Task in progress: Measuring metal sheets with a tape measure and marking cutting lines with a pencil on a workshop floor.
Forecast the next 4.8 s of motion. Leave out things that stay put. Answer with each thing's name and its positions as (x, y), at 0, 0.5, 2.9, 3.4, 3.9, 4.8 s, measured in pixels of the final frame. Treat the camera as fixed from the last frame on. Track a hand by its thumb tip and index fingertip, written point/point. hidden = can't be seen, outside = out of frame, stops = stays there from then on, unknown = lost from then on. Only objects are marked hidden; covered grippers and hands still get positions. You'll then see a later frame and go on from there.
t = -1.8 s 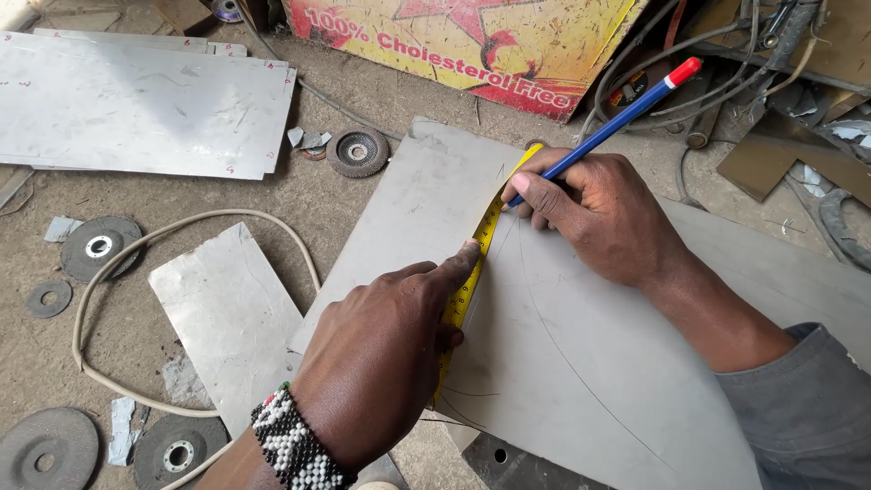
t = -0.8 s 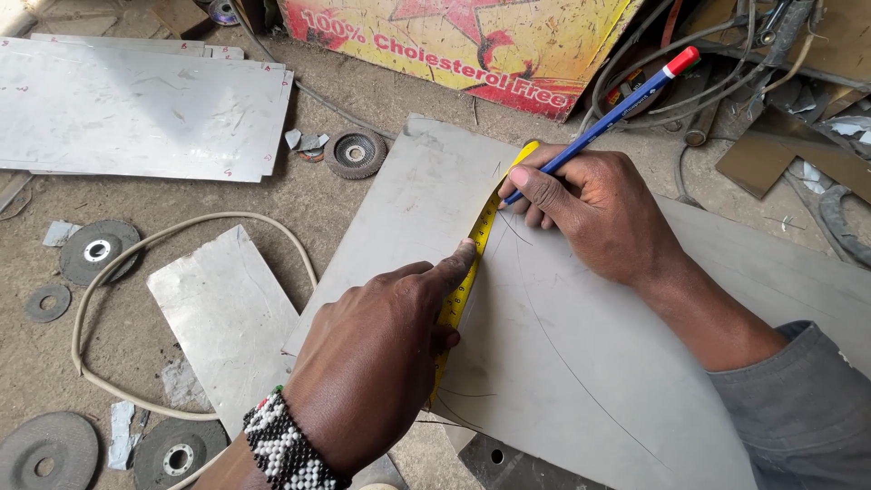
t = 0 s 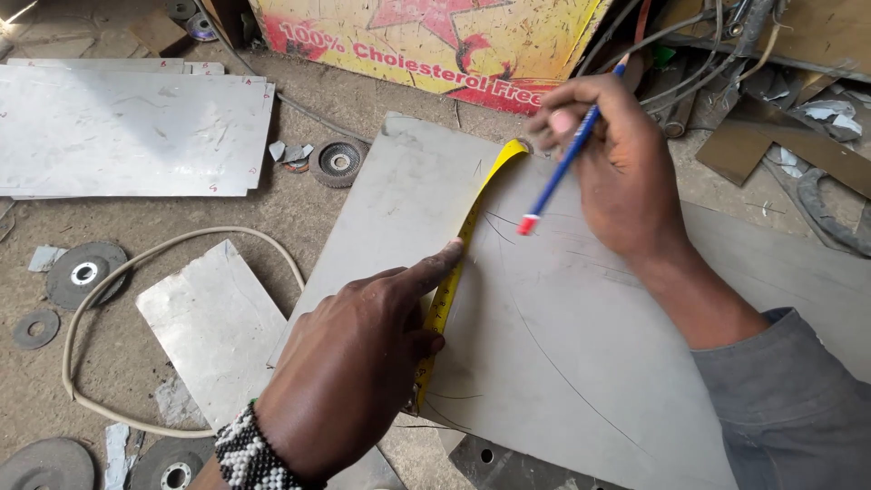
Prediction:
blue pencil with red end: (572, 150) (519, 172) hidden hidden hidden (810, 358)
yellow tape measure: (455, 265) (456, 236) hidden hidden hidden (818, 357)
wide long metal sheet: (572, 320) (572, 320) (650, 361) (713, 401) (700, 395) (746, 372)
left hand: (431, 342)/(461, 249) (407, 330)/(442, 299) (397, 301)/(333, 290) (370, 334)/(316, 335) (359, 350)/(314, 349) (359, 351)/(318, 364)
right hand: (555, 116)/(544, 107) (520, 157)/(490, 154) unknown

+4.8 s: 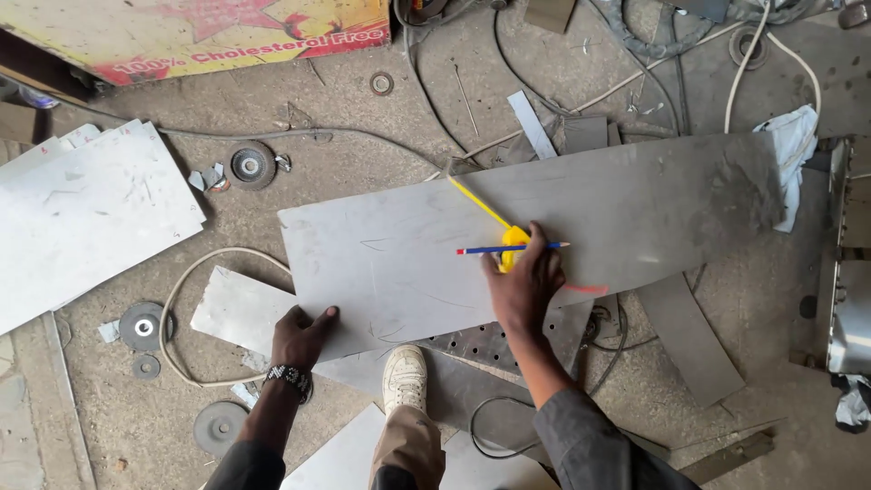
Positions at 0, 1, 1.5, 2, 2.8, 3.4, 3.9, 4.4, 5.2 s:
blue pencil with red end: (512, 248) (604, 413) (507, 468) (478, 474) outside outside outside (328, 480) (421, 386)
yellow tape measure: (514, 246) (592, 447) outside outside outside outside outside (334, 474) (423, 387)
wide long metal sheet: (531, 229) hidden hidden (474, 328) (485, 423) (253, 435) (84, 445) (188, 426) (237, 406)
right hand: (493, 257)/(532, 228) (587, 413)/(587, 405) (494, 471)/(494, 459) (447, 464)/(460, 457) outside unknown

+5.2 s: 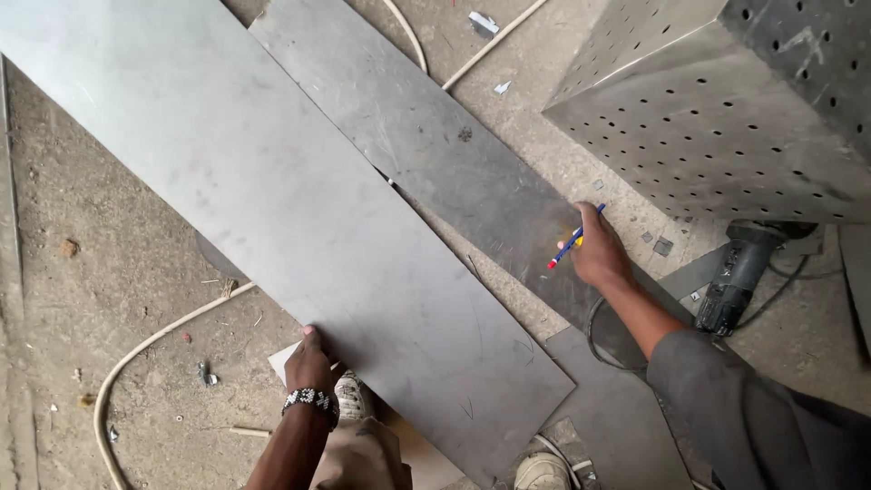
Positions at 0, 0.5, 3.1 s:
blue pencil with red end: (576, 237) (587, 207) (510, 315)
yellow tape measure: (578, 238) (619, 238) hidden
wide long metal sheet: (279, 204) (299, 195) (210, 114)
narrow long metal strip: (490, 197) (489, 208) (256, 265)
left hand: (307, 329)/(327, 331) (334, 332)/(340, 331) (184, 238)/(173, 238)
right hand: (564, 244)/(576, 207) (563, 216)/(581, 208) (492, 333)/(496, 297)

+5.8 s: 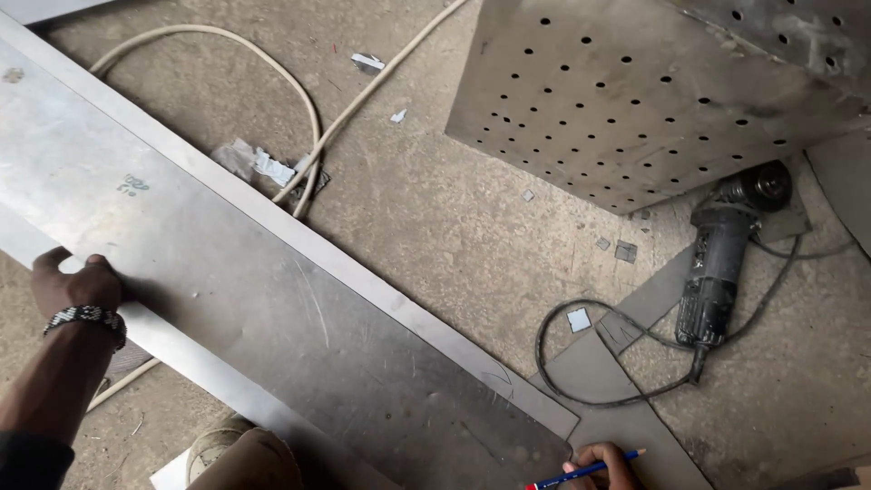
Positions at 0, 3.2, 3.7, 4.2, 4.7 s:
narrow long metal strip: (238, 279) (123, 179) (127, 181) (130, 190) (216, 254)
left hand: (94, 261)/(68, 252) (130, 245)/(46, 226) (131, 245)/(46, 225) (123, 247)/(39, 227) (138, 245)/(59, 224)

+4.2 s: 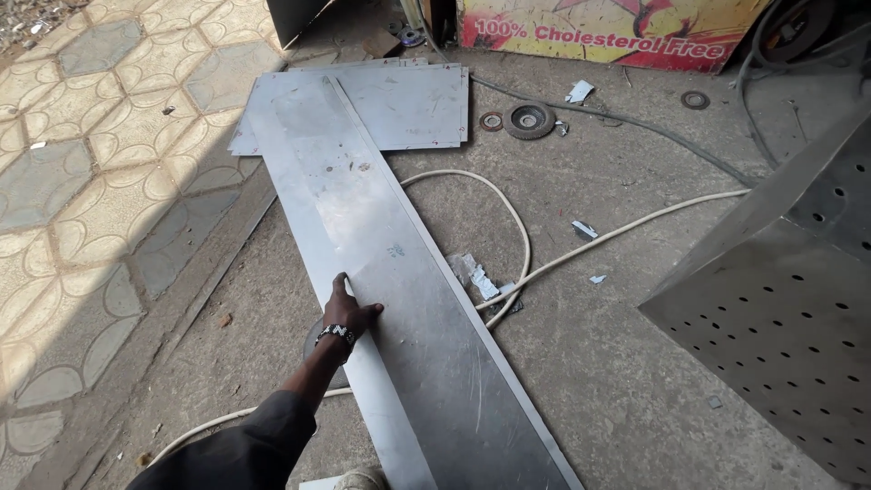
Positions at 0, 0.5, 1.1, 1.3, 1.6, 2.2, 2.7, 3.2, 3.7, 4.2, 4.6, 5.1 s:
narrow long metal strip: (401, 272) (431, 338) (453, 353) (455, 355) (447, 347) (453, 373) stops
left hand: (380, 308)/(344, 276) (387, 309)/(352, 277) (382, 310)/(346, 278) (399, 318)/(358, 290) (402, 314)/(343, 275) (421, 318)/(350, 284) (418, 318)/(349, 285) (418, 318)/(348, 287) stops

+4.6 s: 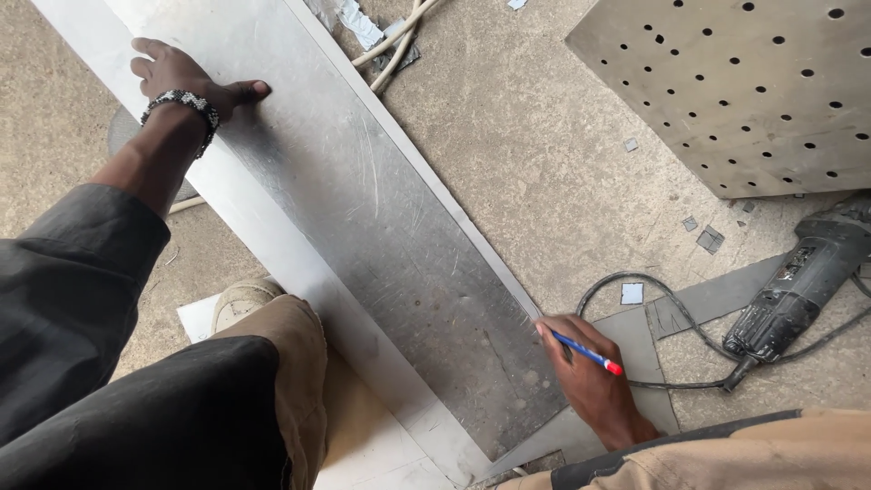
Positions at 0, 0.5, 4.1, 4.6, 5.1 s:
blue pencil with red end: (582, 350) (553, 313) hidden hidden hidden
left hand: (269, 83)/(130, 42) (269, 85)/(133, 47) (277, 87)/(191, 51) outside outside
right hand: (541, 331)/(535, 322) (518, 305)/(513, 303) (171, 101)/(183, 92) unknown

